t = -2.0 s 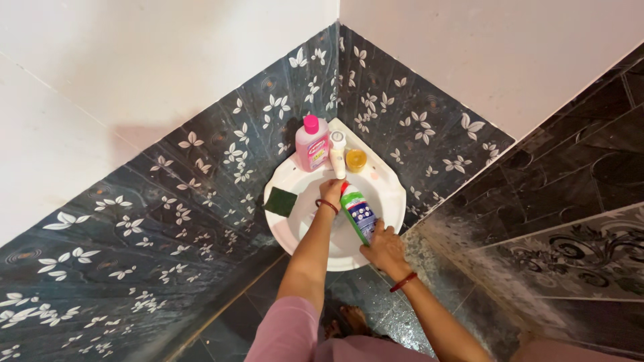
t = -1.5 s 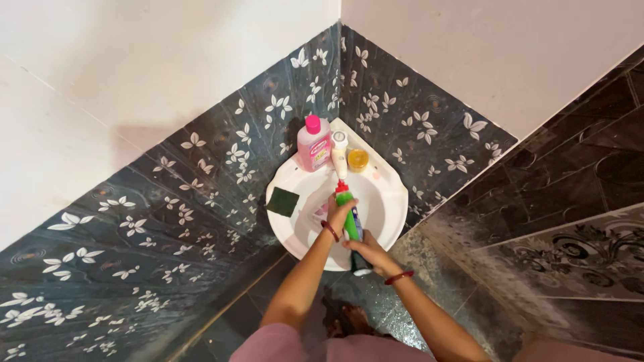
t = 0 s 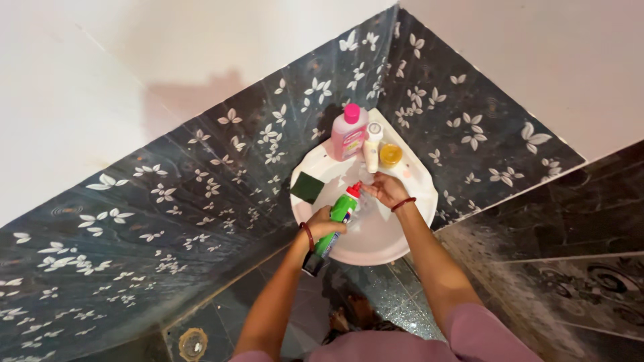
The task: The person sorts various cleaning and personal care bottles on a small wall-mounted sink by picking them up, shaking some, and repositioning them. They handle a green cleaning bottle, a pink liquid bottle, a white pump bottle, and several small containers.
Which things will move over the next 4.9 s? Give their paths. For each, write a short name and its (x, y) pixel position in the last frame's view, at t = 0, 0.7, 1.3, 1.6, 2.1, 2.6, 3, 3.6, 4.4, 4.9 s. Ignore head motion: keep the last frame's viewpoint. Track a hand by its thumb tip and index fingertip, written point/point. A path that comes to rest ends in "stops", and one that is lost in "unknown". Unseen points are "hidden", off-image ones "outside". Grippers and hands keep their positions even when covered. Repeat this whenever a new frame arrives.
green Domex cleaner bottle: (331, 229) (347, 217) (330, 225) (325, 226) (324, 226) (334, 223) (347, 218) (338, 228) (357, 209) (353, 222)
clear plastic bottle cap: (367, 179) (390, 175) hidden hidden hidden (375, 180) hidden hidden hidden hidden
left hand: (344, 230)/(337, 218) (360, 216)/(356, 206) (342, 223)/(337, 213) (339, 223)/(334, 213) (338, 222)/(333, 213) (346, 222)/(344, 213) (356, 213)/(361, 212) (344, 228)/(352, 216) (373, 223)/(341, 194) (370, 232)/(350, 208)
right hand: (373, 176)/(368, 173) (398, 184)/(394, 168) (365, 177)/(363, 169) (359, 175)/(358, 166) (359, 174)/(358, 163) (373, 190)/(371, 173) (398, 194)/(395, 185) (379, 193)/(372, 184) (370, 193)/(365, 182) (361, 203)/(358, 206)

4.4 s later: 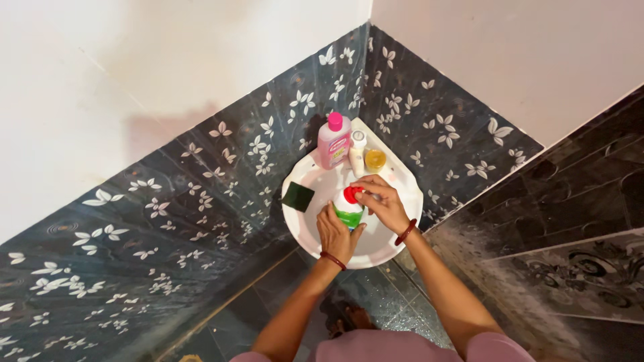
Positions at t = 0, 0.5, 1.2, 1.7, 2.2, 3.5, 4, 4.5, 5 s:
green Domex cleaner bottle: (347, 213) (345, 226) (327, 220) (315, 230) (323, 216) (333, 200) (328, 204) (266, 231) (154, 332)
clear plastic bottle cap: hidden hidden hidden hidden hidden (344, 177) (335, 177) (257, 208) (118, 327)
left hand: (364, 226)/(331, 200) (362, 235)/(340, 213) (336, 204)/(321, 191) (325, 215)/(310, 204) (330, 208)/(321, 189) (348, 203)/(338, 172) (343, 205)/(331, 173) (283, 226)/(260, 198) (174, 315)/(136, 303)
right hand: (358, 196)/(352, 186) (351, 207)/(348, 210) (364, 174)/(358, 173) (361, 174)/(354, 167) (332, 154)/(325, 162) (348, 190)/(330, 173) (343, 173)/(342, 169) (267, 220)/(248, 198) (131, 333)/(100, 332)

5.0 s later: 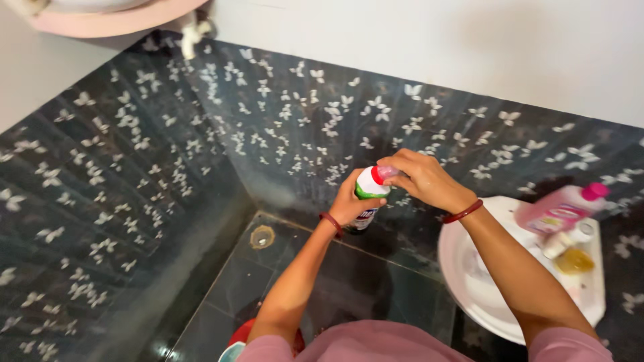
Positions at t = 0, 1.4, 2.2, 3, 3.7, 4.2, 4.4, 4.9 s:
green Domex cleaner bottle: (366, 198) (368, 190) (450, 193) (456, 202) (464, 203) stops
clear plastic bottle cap: (387, 172) (385, 169) (467, 170) (473, 177) (482, 179) (498, 195) stops
dark green scrub pad: (481, 232) (481, 232) (459, 231) (512, 277) (502, 271) (509, 271) (512, 271) (497, 251)
left hand: (385, 202)/(377, 175) (381, 199)/(373, 172) (460, 200)/(449, 174) (463, 207)/(450, 182) (472, 209)/(463, 184) (477, 219)/(475, 191) (476, 221)/(472, 192) (469, 222)/(455, 185)
right hand: (387, 181)/(381, 164) (381, 198)/(398, 178) (465, 234)/(468, 240) (510, 267)/(513, 263) (504, 261)/(499, 258) (515, 268)/(514, 260) (510, 265)/(516, 260) (497, 244)/(489, 256)

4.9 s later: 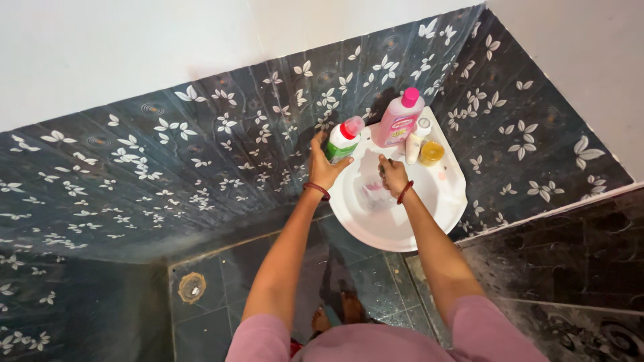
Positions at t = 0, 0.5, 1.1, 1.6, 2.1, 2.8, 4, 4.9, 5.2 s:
dark green scrub pad: (384, 169) (399, 174) (460, 208) stops
pink liquid bottle: (399, 119) (399, 119) (420, 119) (417, 165) (386, 189) (413, 171) (398, 178) (434, 154) (436, 119)
left hand: (351, 158)/(321, 132) (378, 189)/(366, 171) (417, 127)/(405, 116) (413, 173)/(397, 162) (384, 186)/(374, 173) (412, 162)/(409, 153) (399, 171)/(398, 159) (415, 175)/(416, 156) (386, 180)/(383, 174)
right hand: (381, 157)/(381, 170) (392, 166)/(395, 168) (459, 204)/(471, 197) (427, 181)/(423, 176) (415, 165)/(410, 158) (452, 131)/(438, 132) (436, 134)/(422, 137) (453, 150)/(468, 126) (451, 122)/(468, 93)

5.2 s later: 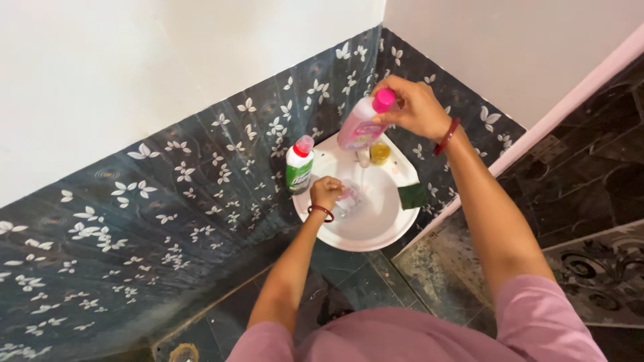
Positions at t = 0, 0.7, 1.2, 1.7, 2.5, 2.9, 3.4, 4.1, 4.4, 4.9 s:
pink liquid bottle: (364, 123) (356, 99) (364, 102) (369, 98) (377, 100) stops
left hand: (345, 189)/(341, 185) (343, 188)/(339, 190) (346, 187)/(345, 188) (350, 186)/(349, 187) (349, 171)/(358, 168) (348, 174)/(356, 172) (362, 186)/(370, 184) (358, 179)/(364, 176) (350, 176)/(356, 172) (344, 172)/(357, 171)
right hand: (375, 121)/(379, 95) (353, 87)/(360, 67) (359, 82)/(369, 71) (370, 98)/(371, 62) (378, 173)/(370, 169) (375, 175)/(368, 171) (386, 189)/(380, 187) (403, 178)/(397, 174) (375, 177)/(368, 175) (374, 178)/(367, 173)

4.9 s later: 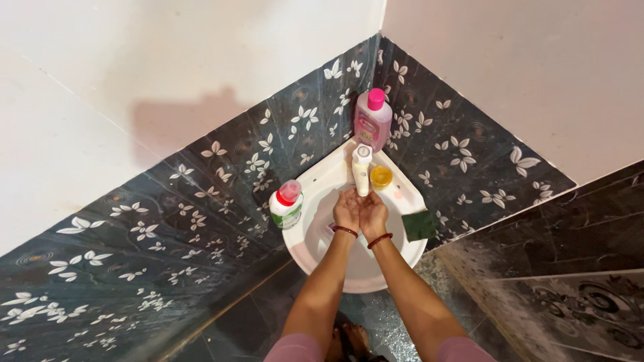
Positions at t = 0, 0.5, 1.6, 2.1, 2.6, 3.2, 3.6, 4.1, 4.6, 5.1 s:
small yellow jar: (380, 177) (380, 177) (389, 218) (377, 214) (358, 209) hidden hidden hidden hidden (363, 206)
left hand: (339, 189)/(354, 187) (328, 177)/(331, 166) (369, 214)/(363, 207) (388, 219)/(378, 202) (346, 194)/(356, 202) (366, 188)/(366, 196) (358, 194)/(361, 192) (362, 197)/(361, 191) (366, 192)/(364, 195) (356, 200)/(360, 191)
right hand: (372, 194)/(364, 189) (357, 172)/(349, 169) (397, 222)/(399, 205) (399, 210)/(382, 212) (366, 208)/(364, 205) (366, 204)/(366, 195) (362, 214)/(364, 196) (355, 217)/(361, 206) (361, 211)/(369, 197) (363, 222)/(358, 199)

